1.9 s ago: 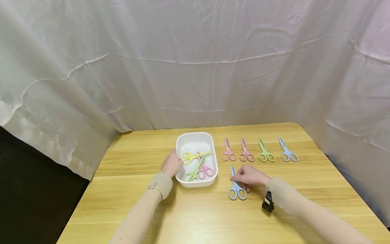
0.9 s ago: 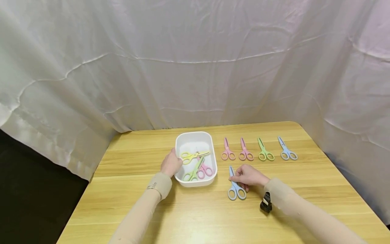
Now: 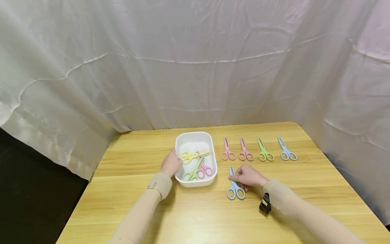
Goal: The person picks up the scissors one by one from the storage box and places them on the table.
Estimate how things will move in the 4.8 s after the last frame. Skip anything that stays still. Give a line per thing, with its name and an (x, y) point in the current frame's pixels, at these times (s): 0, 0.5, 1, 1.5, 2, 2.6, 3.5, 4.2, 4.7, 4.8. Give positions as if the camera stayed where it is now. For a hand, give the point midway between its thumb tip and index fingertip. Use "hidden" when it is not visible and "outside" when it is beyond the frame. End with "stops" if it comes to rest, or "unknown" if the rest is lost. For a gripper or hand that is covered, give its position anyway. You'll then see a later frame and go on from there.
right hand: (235, 181) (235, 180) (235, 176) (231, 168) (221, 157) (210, 153) (196, 151) (188, 165) (186, 172) (186, 173)

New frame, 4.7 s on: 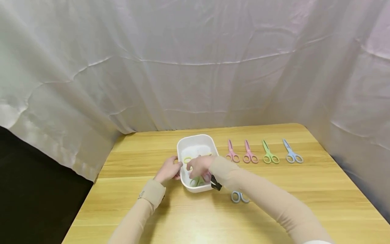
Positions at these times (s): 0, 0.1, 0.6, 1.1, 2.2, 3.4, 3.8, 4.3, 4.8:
green scissors: (197, 180) (197, 180) (196, 179) (196, 179) (195, 172) (193, 172) (193, 170) (193, 168) (194, 167)
right hand: (189, 174) (189, 175) (192, 179) (194, 179) (192, 170) (191, 171) (193, 169) (196, 167) (197, 167)

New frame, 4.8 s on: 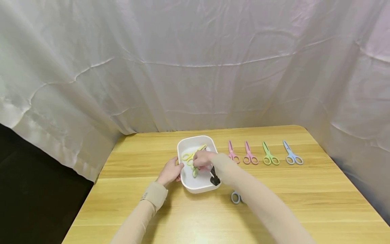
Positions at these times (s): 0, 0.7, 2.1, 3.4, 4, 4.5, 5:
green scissors: (194, 167) (198, 163) (200, 155) (203, 148) (212, 145) (223, 146) (232, 149)
right hand: (197, 167) (197, 161) (199, 156) (204, 144) (210, 143) (221, 143) (231, 145)

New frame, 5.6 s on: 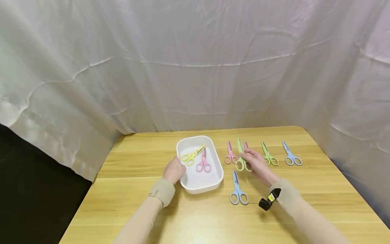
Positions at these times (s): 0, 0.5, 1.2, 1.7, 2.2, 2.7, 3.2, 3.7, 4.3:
green scissors: (242, 157) (251, 166) (257, 181) (258, 187) (259, 187) (259, 188) (259, 188) (258, 188) (258, 194)
right hand: (241, 154) (249, 161) (254, 177) (256, 183) (258, 183) (259, 184) (260, 184) (258, 185) (250, 184)

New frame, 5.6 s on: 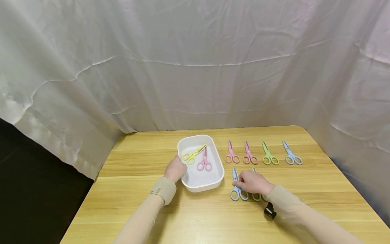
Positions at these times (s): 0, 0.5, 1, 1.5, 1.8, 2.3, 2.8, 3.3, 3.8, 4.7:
green scissors: (257, 194) (257, 194) (259, 187) (259, 187) (255, 173) stops
yellow scissors: (194, 155) (194, 155) (194, 155) (194, 155) (194, 155) (194, 155) (194, 155) (194, 155) (189, 159) (193, 165)
right hand: (239, 185) (243, 181) (258, 181) (258, 180) (255, 174) (227, 158) (201, 148) (192, 148) (187, 155) (192, 163)

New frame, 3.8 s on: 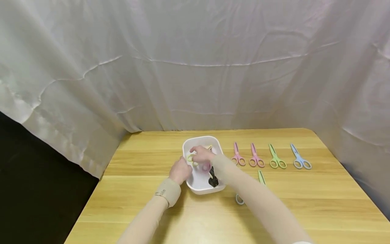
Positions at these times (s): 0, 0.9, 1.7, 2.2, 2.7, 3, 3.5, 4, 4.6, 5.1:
yellow scissors: (194, 160) (198, 166) (200, 170) (200, 171) (200, 173) (201, 174) stops
right hand: (192, 156) (197, 164) (197, 166) (197, 167) (199, 170) (200, 171) (199, 173) (200, 174) (198, 170) (197, 172)

